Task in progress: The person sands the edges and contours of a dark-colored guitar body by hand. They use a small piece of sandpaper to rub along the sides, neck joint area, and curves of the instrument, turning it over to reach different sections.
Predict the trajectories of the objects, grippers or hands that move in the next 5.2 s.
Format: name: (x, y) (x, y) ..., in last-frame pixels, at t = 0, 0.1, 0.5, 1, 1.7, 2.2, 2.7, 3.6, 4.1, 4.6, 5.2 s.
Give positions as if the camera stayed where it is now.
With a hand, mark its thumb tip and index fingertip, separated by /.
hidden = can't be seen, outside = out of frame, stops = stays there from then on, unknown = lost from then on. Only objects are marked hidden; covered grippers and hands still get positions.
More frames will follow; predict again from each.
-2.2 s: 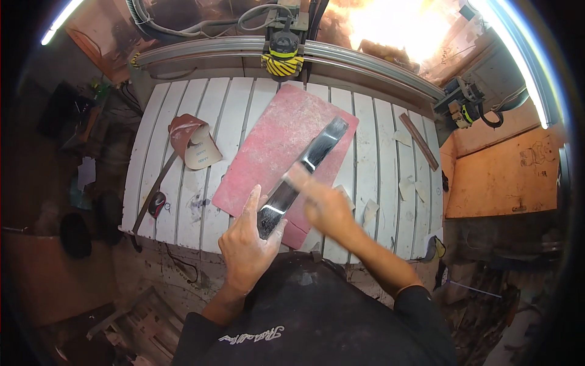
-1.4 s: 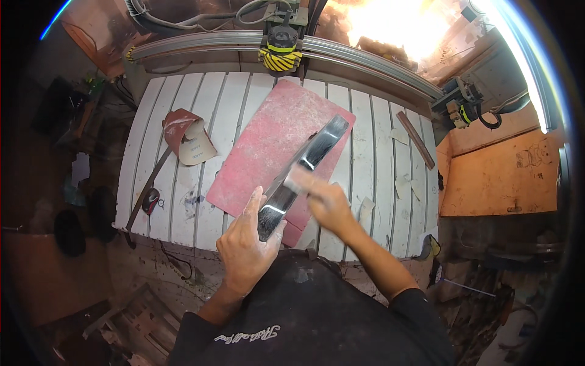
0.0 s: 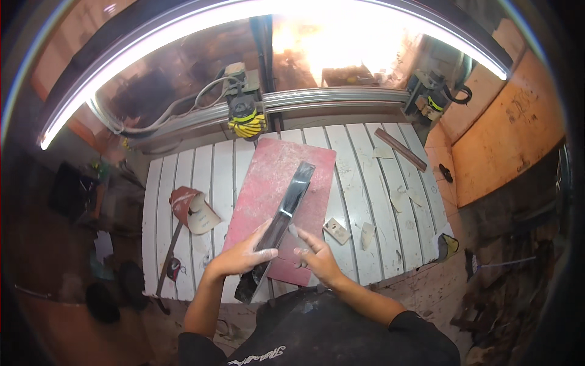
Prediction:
black guitar body: (279, 225) (275, 226) (273, 225) (267, 230) (273, 220) (245, 220) (271, 229) (274, 242) (275, 247) (275, 249) (277, 253)
small sandpaper piece: (294, 231) (287, 238) (284, 245) (283, 251) (329, 247) (320, 226) hidden hidden hidden hidden (325, 229)
left hand: (277, 251)/(269, 219) (277, 232)/(272, 204) (305, 161)/(303, 165) (287, 158)/(291, 170) (242, 181)/(252, 182) (302, 225)/(284, 207) (219, 223)/(179, 223) (272, 265)/(227, 267) (286, 282)/(233, 283) (286, 286)/(239, 288) (299, 293)/(257, 272)
right hand: (299, 246)/(296, 224) (290, 254)/(286, 232) (285, 257)/(278, 238) (285, 261)/(275, 243) (326, 262)/(328, 237) (316, 243)/(319, 215) (315, 247)/(324, 223) (321, 255)/(324, 221) (325, 248)/(326, 228) (323, 250)/(326, 227) (323, 261)/(326, 230)

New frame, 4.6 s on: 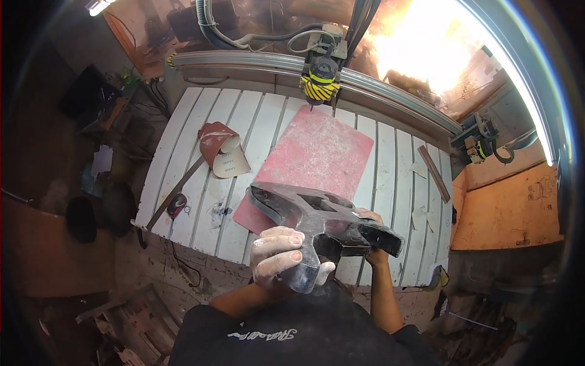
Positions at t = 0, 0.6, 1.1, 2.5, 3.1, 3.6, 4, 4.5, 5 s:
black guitar body: (318, 221) (314, 226) (312, 222) (315, 216) (307, 205) (306, 194) (297, 184) (309, 190) (311, 187)
small sandpaper piece: hidden (360, 219) (351, 213) (321, 198) (333, 186) (362, 178) (327, 227) (343, 231) (344, 236)
left hand: (338, 266)/(295, 256) (334, 276)/(305, 242) (301, 261)/(276, 225) (313, 241)/(311, 208) (293, 245)/(287, 209) (279, 234)/(267, 196) (260, 207)/(241, 163) (272, 192)/(258, 160) (269, 198)/(250, 164)
right hand: (350, 238)/(360, 217) (349, 250)/(359, 220) (335, 247)/(350, 216) (336, 222)/(323, 195) (340, 213)/(328, 186) (352, 191)/(348, 169) (325, 234)/(323, 217) (354, 231)/(352, 226) (407, 219)/(413, 217)

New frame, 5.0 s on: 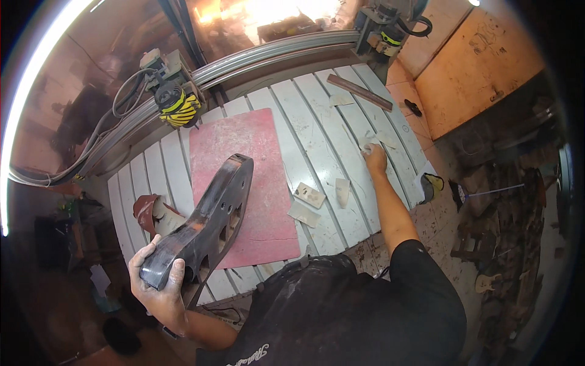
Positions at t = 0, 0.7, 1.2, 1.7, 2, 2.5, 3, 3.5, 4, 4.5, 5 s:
black guitar body: (208, 222) (207, 239) (222, 249) (221, 248) (221, 250) (224, 252) (223, 251) (219, 254) (218, 262) stops
small sandpaper piece: (367, 145) (307, 178) (237, 213) (230, 203) (236, 191) (218, 237) (241, 180) (233, 207) (238, 187) stops
left hand: (178, 261)/(148, 246) (203, 282)/(168, 258) (236, 301)/(202, 276) (237, 301)/(203, 276) (240, 303)/(206, 278) (245, 307)/(209, 282) (239, 309)/(202, 288) (232, 312)/(197, 291) (230, 319)/(194, 302) (224, 326)/(188, 312) (222, 328)/(187, 315)
right hand: (361, 151)/(366, 145) (311, 168)/(308, 167) (262, 218)/(239, 209) (258, 211)/(235, 209) (265, 196)/(245, 191) (261, 225)/(236, 224) (269, 190)/(246, 182) (265, 201)/(241, 196) (267, 194)/(244, 185) stops

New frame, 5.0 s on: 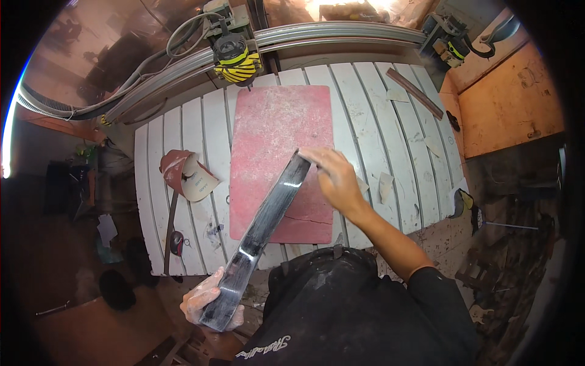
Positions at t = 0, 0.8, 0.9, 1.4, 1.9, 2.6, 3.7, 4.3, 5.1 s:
black guitar body: (259, 237) (261, 238) (260, 238) (261, 240) (254, 238) (253, 234) (248, 226) (250, 227) (254, 226)
small sandpaper piece: (307, 155) (299, 173) (301, 160) (307, 152) (295, 182) (299, 158) (290, 156) (296, 152) (276, 185)
left hand: (247, 307)/(211, 289) (251, 309)/(216, 293) (251, 308)/(217, 292) (250, 309)/(216, 293) (245, 307)/(211, 293) (242, 305)/(205, 290) (226, 301)/(191, 282) (231, 300)/(196, 282) (243, 297)/(206, 278)
right hand: (321, 176)/(299, 155) (317, 183)/(292, 170) (318, 180)/(294, 165) (324, 171)/(298, 156) (316, 183)/(291, 169) (312, 179)/(290, 166) (297, 179)/(277, 172) (305, 171)/(286, 158) (291, 194)/(270, 188)

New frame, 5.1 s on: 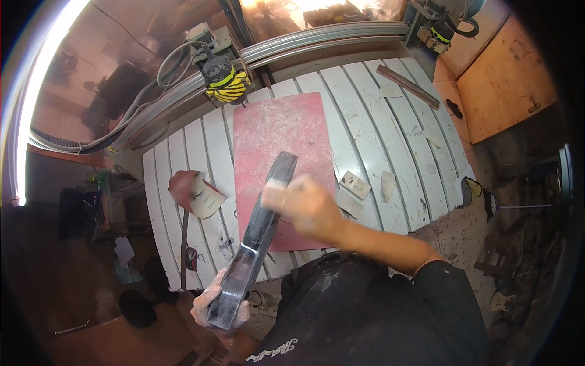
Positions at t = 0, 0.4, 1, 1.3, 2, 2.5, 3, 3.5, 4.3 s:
small sandpaper piece: (274, 196) (261, 218) (272, 201) (283, 175) (279, 186) (278, 202) (277, 203) (308, 190) (311, 143)
left hand: (250, 303)/(214, 286) (251, 305)/(215, 288) (254, 299)/(216, 280) (256, 294)/(218, 276) (261, 286)/(222, 265) (264, 288)/(226, 267) (266, 290)/(228, 266) (264, 287)/(228, 267) (260, 291)/(222, 270)
right hand: (290, 203)/(268, 198) (286, 213)/(263, 210) (288, 215)/(264, 209) (294, 198)/(273, 185) (298, 206)/(268, 196) (306, 209)/(271, 205) (300, 215)/(272, 209) (318, 180)/(290, 156) (323, 157)/(305, 139)

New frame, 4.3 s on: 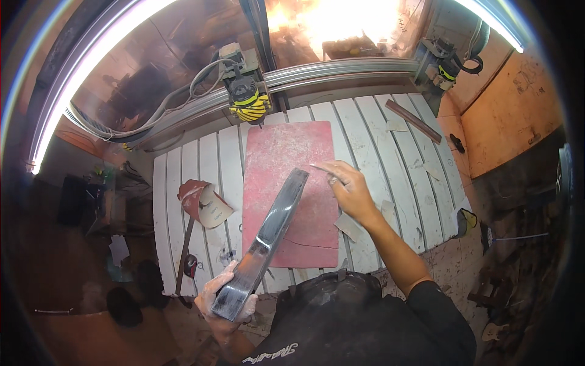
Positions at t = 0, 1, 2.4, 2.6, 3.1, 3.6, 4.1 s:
small sandpaper piece: (322, 168) (281, 224) (299, 197) (302, 193) (285, 228) (307, 179) (297, 202)
right hand: (331, 182)/(317, 164) (307, 221)/(283, 220) (313, 215)/(291, 206) (314, 210)/(294, 201) (307, 223)/(288, 219) (318, 198)/(299, 185) (316, 203)/(296, 193)

